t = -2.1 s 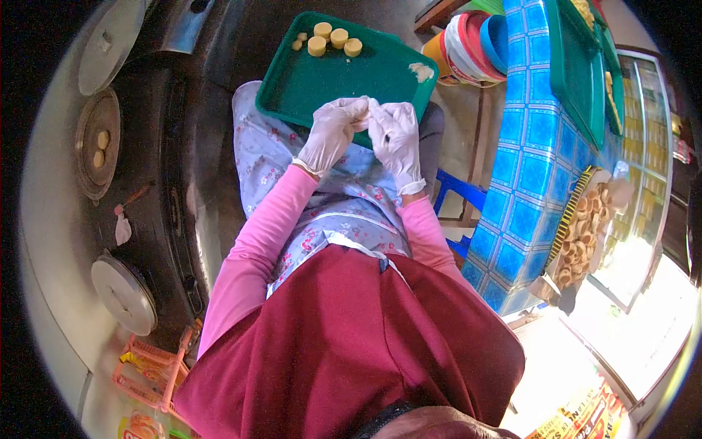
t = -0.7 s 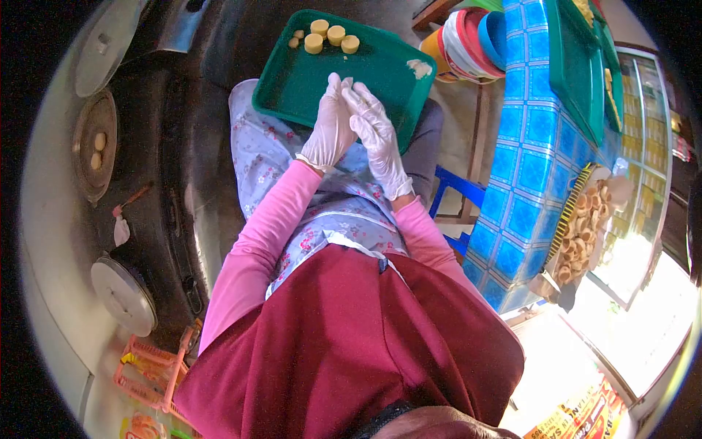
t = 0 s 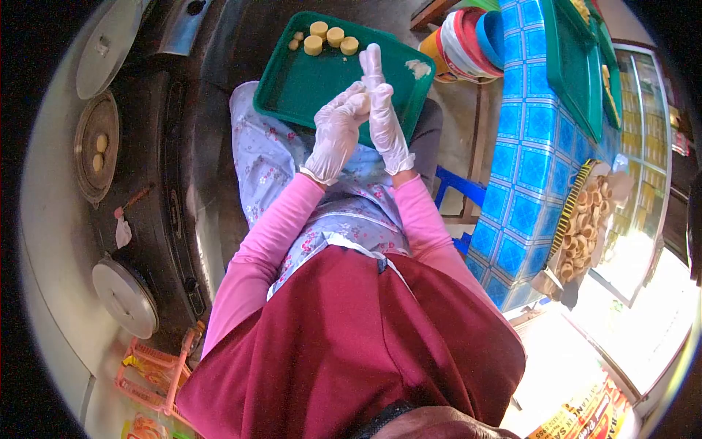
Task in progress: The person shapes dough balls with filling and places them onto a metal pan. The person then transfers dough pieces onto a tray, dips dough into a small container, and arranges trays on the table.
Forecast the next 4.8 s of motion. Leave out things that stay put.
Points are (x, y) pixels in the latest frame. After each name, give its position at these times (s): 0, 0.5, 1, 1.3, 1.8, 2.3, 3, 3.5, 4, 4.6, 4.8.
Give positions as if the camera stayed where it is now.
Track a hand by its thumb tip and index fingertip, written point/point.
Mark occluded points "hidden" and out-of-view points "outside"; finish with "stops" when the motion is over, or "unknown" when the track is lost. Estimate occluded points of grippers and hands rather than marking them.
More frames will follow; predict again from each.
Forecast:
filled dough ball: (363, 101) (357, 102) (327, 111) (206, 118) (131, 144) (101, 160) stops
pale dough piece: (293, 45) (293, 45) (293, 45) (293, 45) (293, 45) (293, 45) hidden hidden (295, 72) (296, 87) (296, 93)
left hand: (359, 96)/(364, 86) (358, 98)/(355, 86) (324, 104)/(325, 95) (199, 115)/(206, 104) (94, 123)/(95, 120) (92, 133)/(88, 135) (143, 106)/(138, 99) (213, 115)/(213, 106) (205, 107)/(224, 91) (201, 116)/(217, 99) (218, 105)/(233, 94)
right hand: (386, 84)/(374, 50) (414, 79)/(393, 47) (360, 65)/(338, 39) (321, 59)/(296, 38) (363, 75)/(342, 66) (370, 74)/(351, 68) (291, 61)/(292, 56) (289, 69)/(287, 64) (300, 66)/(298, 72) (278, 92)/(280, 93) (300, 92)/(302, 93)

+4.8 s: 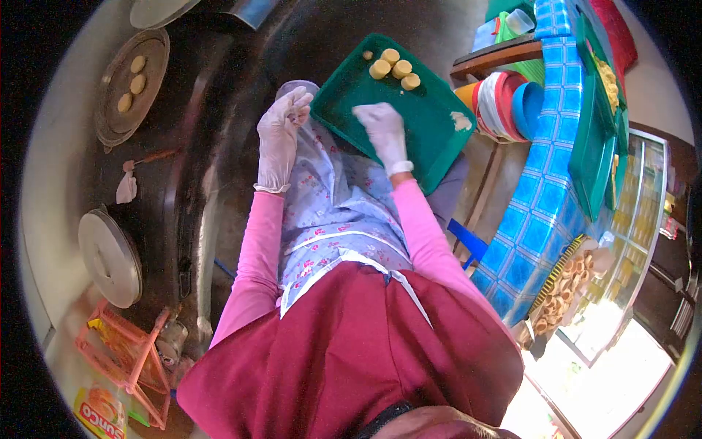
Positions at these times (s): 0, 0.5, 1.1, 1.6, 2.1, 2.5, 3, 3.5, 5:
pale dough piece: (356, 111) (383, 123) (383, 128) (394, 129) (398, 132) (390, 130) (395, 130) (400, 131) (400, 133)
left hand: (285, 96)/(300, 90) (319, 99)/(329, 92) (331, 100)/(343, 98) (369, 131)/(378, 117) (394, 153)/(398, 130) (372, 147)/(379, 137) (374, 145)/(379, 132) (397, 150)/(402, 124) (395, 134)/(392, 120)
right hand: (361, 112)/(361, 113) (383, 124)/(383, 126) (383, 135)/(381, 131) (402, 137)/(394, 131) (421, 112)/(433, 88) (406, 97)/(408, 74) (402, 101)/(402, 78) (417, 148)/(405, 125) (424, 113)/(434, 102)

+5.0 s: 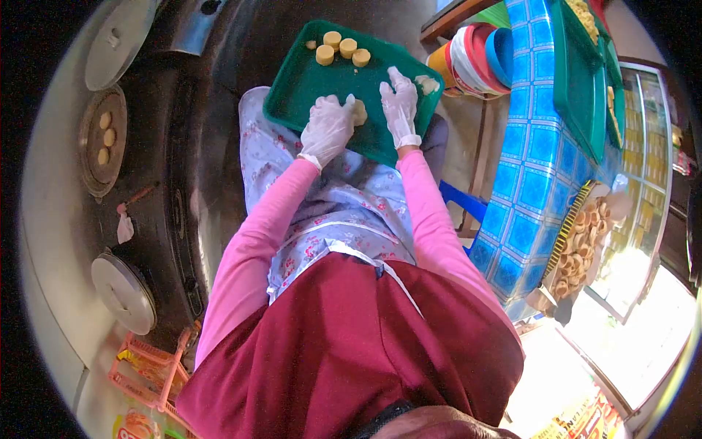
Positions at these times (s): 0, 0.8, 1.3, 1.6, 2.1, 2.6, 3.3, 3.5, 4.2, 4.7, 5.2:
yellow filling disc: (361, 56) (361, 56) (361, 56) (361, 56) (361, 56) (361, 55) (359, 56) (359, 57) (357, 110) stops
left hand: (353, 113)/(347, 100) (351, 109)/(334, 109) (348, 102)/(332, 106) (336, 106)/(331, 108) (340, 112)/(334, 112) (348, 110)/(342, 111) (344, 107)/(339, 106) (344, 107)/(340, 105) (339, 108)/(334, 104) (355, 101)/(354, 105) (346, 108)/(349, 105)
right hand: (381, 84)/(390, 71) (353, 103)/(372, 100) (354, 100)/(371, 99) (353, 98)/(370, 98) (349, 103)/(368, 98) (354, 63)/(364, 50) (353, 60)/(364, 34) (355, 62)/(365, 35) (357, 112)/(363, 91) (352, 111)/(355, 108) (355, 109)/(357, 108)

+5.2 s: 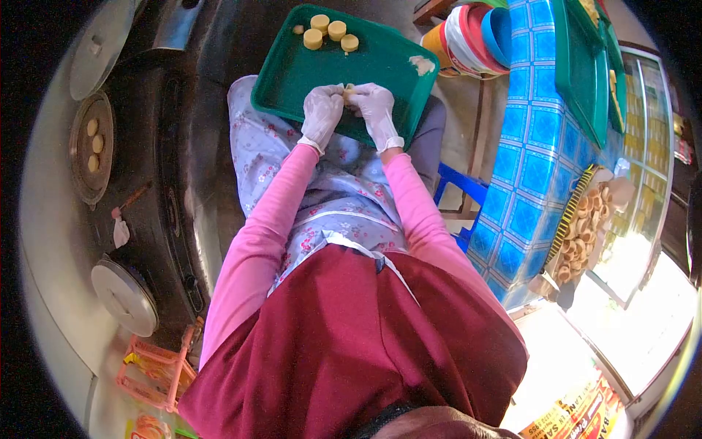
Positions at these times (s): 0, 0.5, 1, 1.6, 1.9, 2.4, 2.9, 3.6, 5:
pale dough piece: (349, 97) (353, 96) (348, 91) (373, 100) (374, 113) (380, 122) (392, 121) (402, 120) hidden
yellow filling disc: (349, 92) (353, 94) (348, 86) (376, 99) hidden hidden hidden hidden hidden
left hand: (338, 93)/(340, 90) (351, 90)/(355, 84) (349, 90)/(349, 84) (369, 93)/(375, 85) (379, 106)/(377, 95) (388, 105)/(394, 103) (400, 109)/(405, 109) (395, 103)/(402, 104) (394, 111)/(398, 112)
right hand: (347, 93)/(349, 92) (377, 90)/(371, 88) (361, 96)/(361, 93) (387, 99)/(381, 86) (387, 116)/(382, 103) (396, 125)/(397, 106) (380, 134)/(407, 106) (421, 114)/(412, 94) (407, 124)/(405, 112)

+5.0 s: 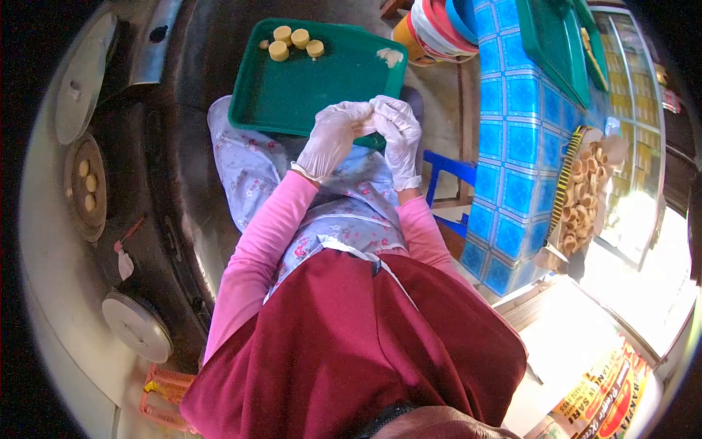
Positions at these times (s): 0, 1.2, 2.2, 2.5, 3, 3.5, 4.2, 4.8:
pale dough piece: hidden hidden hidden hidden (277, 103) (75, 208) (79, 185) (79, 185)
left hand: (365, 106)/(370, 106) (392, 96)/(412, 98) (355, 96)/(368, 88) (359, 110)/(371, 96) (254, 102)/(268, 87) (71, 208)/(71, 202) (73, 192)/(73, 191) (228, 127)/(213, 114)
right hand: (380, 116)/(376, 105) (413, 133)/(390, 113) (366, 82)/(390, 46) (384, 66)/(388, 38) (400, 66)/(369, 52) (396, 70)/(366, 64) (374, 68)/(350, 66) (255, 63)/(251, 62)

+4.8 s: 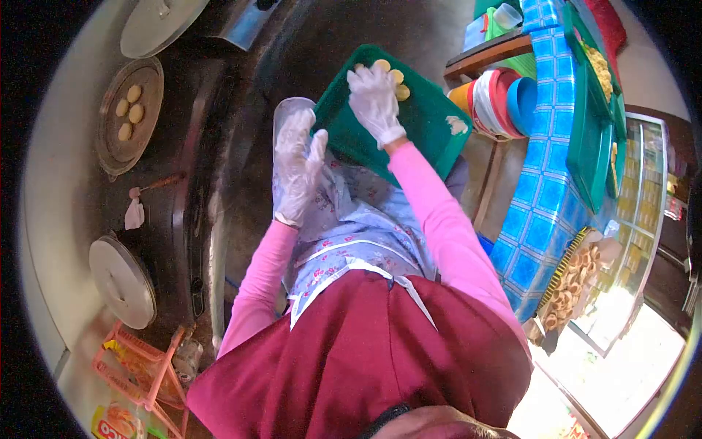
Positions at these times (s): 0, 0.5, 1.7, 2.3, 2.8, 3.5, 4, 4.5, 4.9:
left hand: (322, 135)/(312, 116) (309, 140)/(303, 128) (368, 149)/(370, 131) (367, 149)/(369, 132) (367, 150)/(370, 132) (371, 153)/(375, 138) (371, 152)/(374, 138) (376, 151)/(377, 135) (381, 144)/(385, 126)
right hand: (357, 86)/(354, 82) (351, 83)/(350, 80) (399, 119)/(399, 101) (392, 111)/(389, 108) (377, 103)/(375, 100) (554, 107)/(545, 104) (654, 118)/(653, 115) (628, 93)/(628, 105) (607, 65)/(618, 80)

